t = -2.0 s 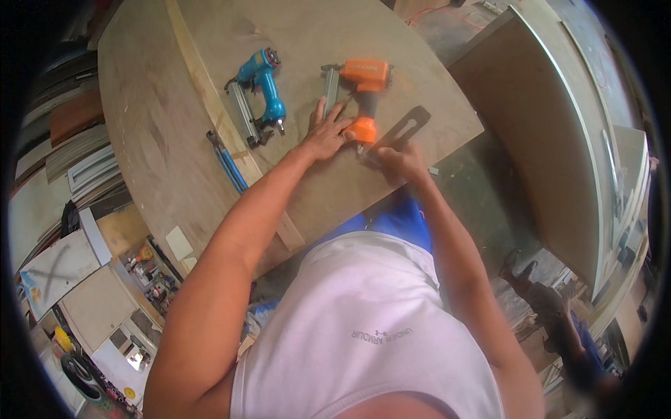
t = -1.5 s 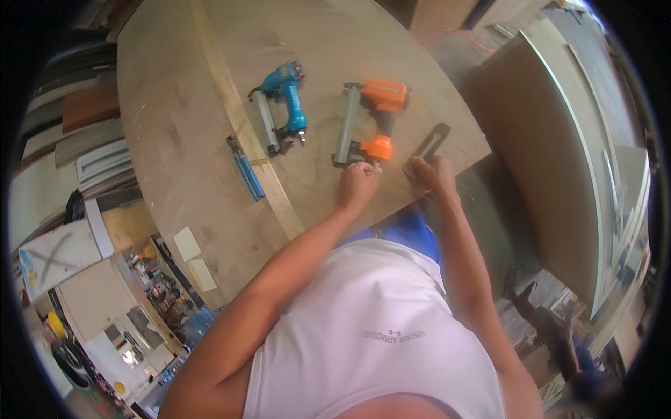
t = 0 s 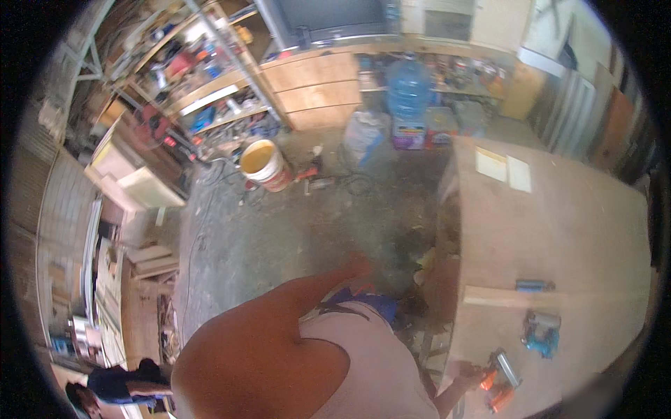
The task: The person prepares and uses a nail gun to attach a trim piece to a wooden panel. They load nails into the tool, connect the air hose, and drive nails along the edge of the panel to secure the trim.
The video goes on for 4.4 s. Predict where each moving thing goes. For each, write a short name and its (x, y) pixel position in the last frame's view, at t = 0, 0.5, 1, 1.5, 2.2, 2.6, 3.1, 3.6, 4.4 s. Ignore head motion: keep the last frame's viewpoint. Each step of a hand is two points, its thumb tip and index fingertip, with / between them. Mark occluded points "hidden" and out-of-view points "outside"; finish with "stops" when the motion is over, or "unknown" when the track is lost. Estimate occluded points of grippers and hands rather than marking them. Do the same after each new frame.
left hand: (366, 265)/(364, 262) (303, 304)/(304, 304) (278, 241)/(278, 240) (270, 303)/(272, 305) (240, 239)/(243, 242) (244, 220)/(246, 223) (246, 213)/(243, 222) (241, 209)/(239, 217) (240, 215)/(239, 217)
right hand: (487, 374)/(486, 369) (467, 291)/(469, 291) (411, 239)/(415, 242) (366, 204)/(370, 209) (307, 200)/(308, 204) (293, 167)/(295, 166) (289, 185)/(293, 185) (292, 182)/(296, 181) (274, 169)/(277, 168)

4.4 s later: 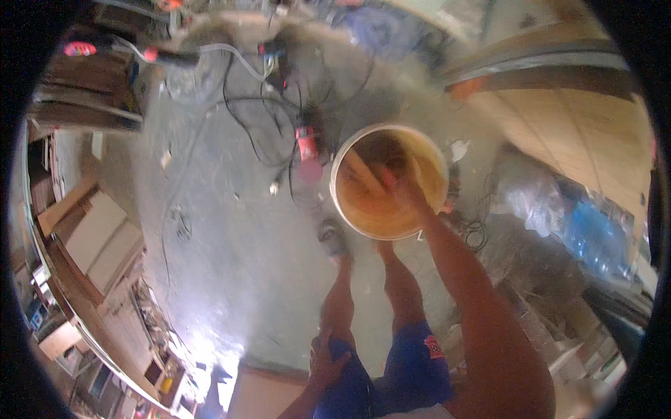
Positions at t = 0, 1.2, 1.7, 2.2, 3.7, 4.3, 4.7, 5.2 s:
red utility knife: (389, 178) outside outside outside outside stops
left hand: (349, 355)/(327, 330) outside/(489, 412) outside outside unknown
right hand: (386, 180)/(386, 169) outside outside outside outside stops

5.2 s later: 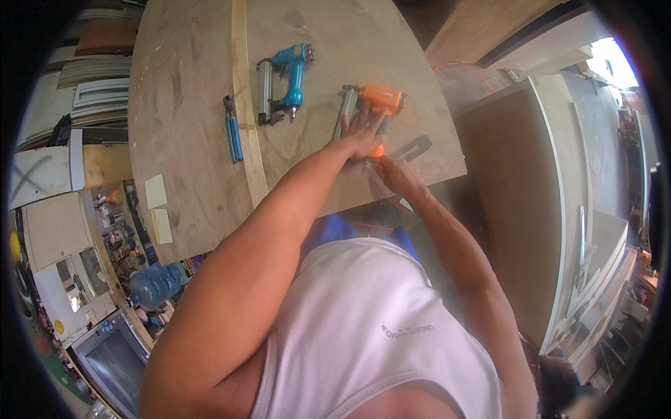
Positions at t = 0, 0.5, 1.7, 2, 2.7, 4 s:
right hand: (378, 168)/(381, 164) (374, 166)/(379, 166) (370, 168)/(374, 168) (369, 166)/(372, 169) (367, 170)/(371, 172) (373, 149)/(379, 160)

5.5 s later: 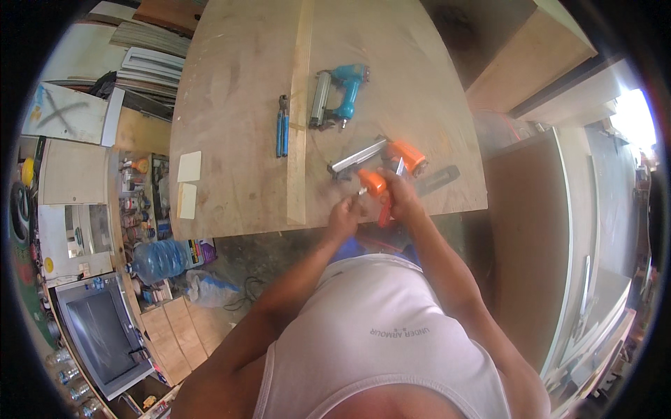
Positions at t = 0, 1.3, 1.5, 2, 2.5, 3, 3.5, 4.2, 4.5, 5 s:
orange nail gun: (385, 167) (381, 162) (385, 161) (393, 159) (386, 158) (383, 163) (387, 162) (406, 170) (404, 170) (391, 182)
red utility knife: (389, 197) (377, 196) (384, 194) (394, 193) (382, 191) (380, 194) (383, 195) (435, 226) (420, 228) (396, 230)
left hand: (361, 204)/(363, 204) (355, 188)/(357, 175) (359, 184)/(361, 173) (374, 171)/(374, 164) (363, 170)/(361, 168) (352, 193)/(352, 198) (358, 193)/(351, 183) (367, 184)/(364, 174) (418, 184)/(427, 161) (398, 201)/(404, 196)
right hand: (382, 167)/(383, 171) (379, 163)/(376, 172) (385, 161)/(383, 170) (399, 154)/(397, 162) (388, 155)/(387, 163) (379, 163)/(376, 170) (380, 166)/(378, 173) (435, 204)/(435, 213) (421, 223)/(421, 223) (390, 232)/(391, 231)

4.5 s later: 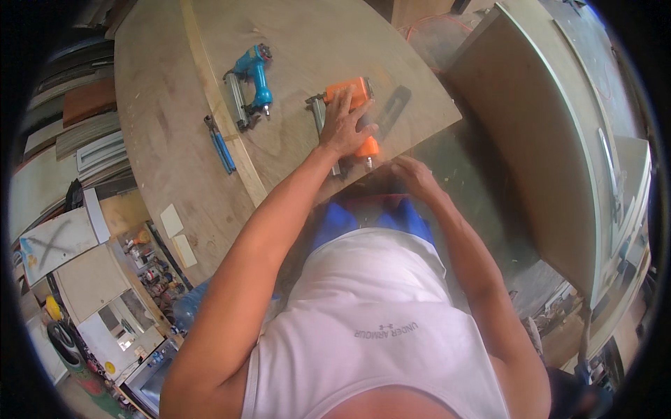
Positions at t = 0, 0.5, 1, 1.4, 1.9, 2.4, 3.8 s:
orange nail gun: (351, 120) (344, 139) stops
red utility knife: (398, 171) (374, 184) (382, 182) (370, 181) stops
left hand: (372, 127)/(369, 99) (360, 155)/(364, 146) (365, 150)/(371, 139) (364, 152)/(369, 141) stops
right hand: (394, 167)/(396, 166) (369, 189)/(371, 187) (367, 185)/(371, 181) stops

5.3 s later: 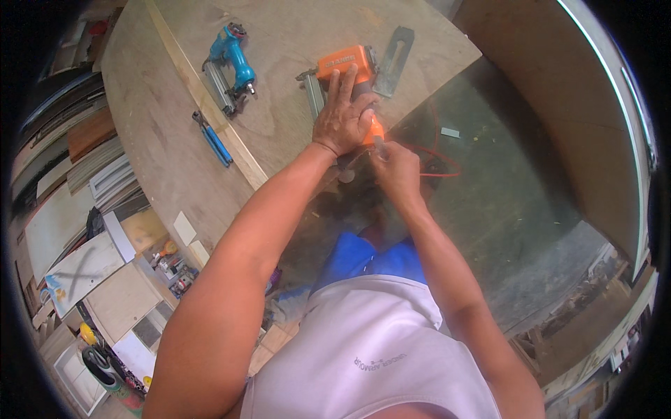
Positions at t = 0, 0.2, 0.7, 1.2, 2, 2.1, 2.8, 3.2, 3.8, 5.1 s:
red utility knife: (384, 156) (382, 155) (384, 159) (394, 180) (384, 190) (385, 191) (387, 147) (381, 151) stops
right hand: (372, 153)/(380, 156) (373, 154)/(383, 154) (378, 150)/(381, 154) (387, 152)/(383, 153) (378, 158)/(375, 160) (378, 158)/(376, 160) (380, 152)/(380, 148) (377, 152)/(379, 151) stops

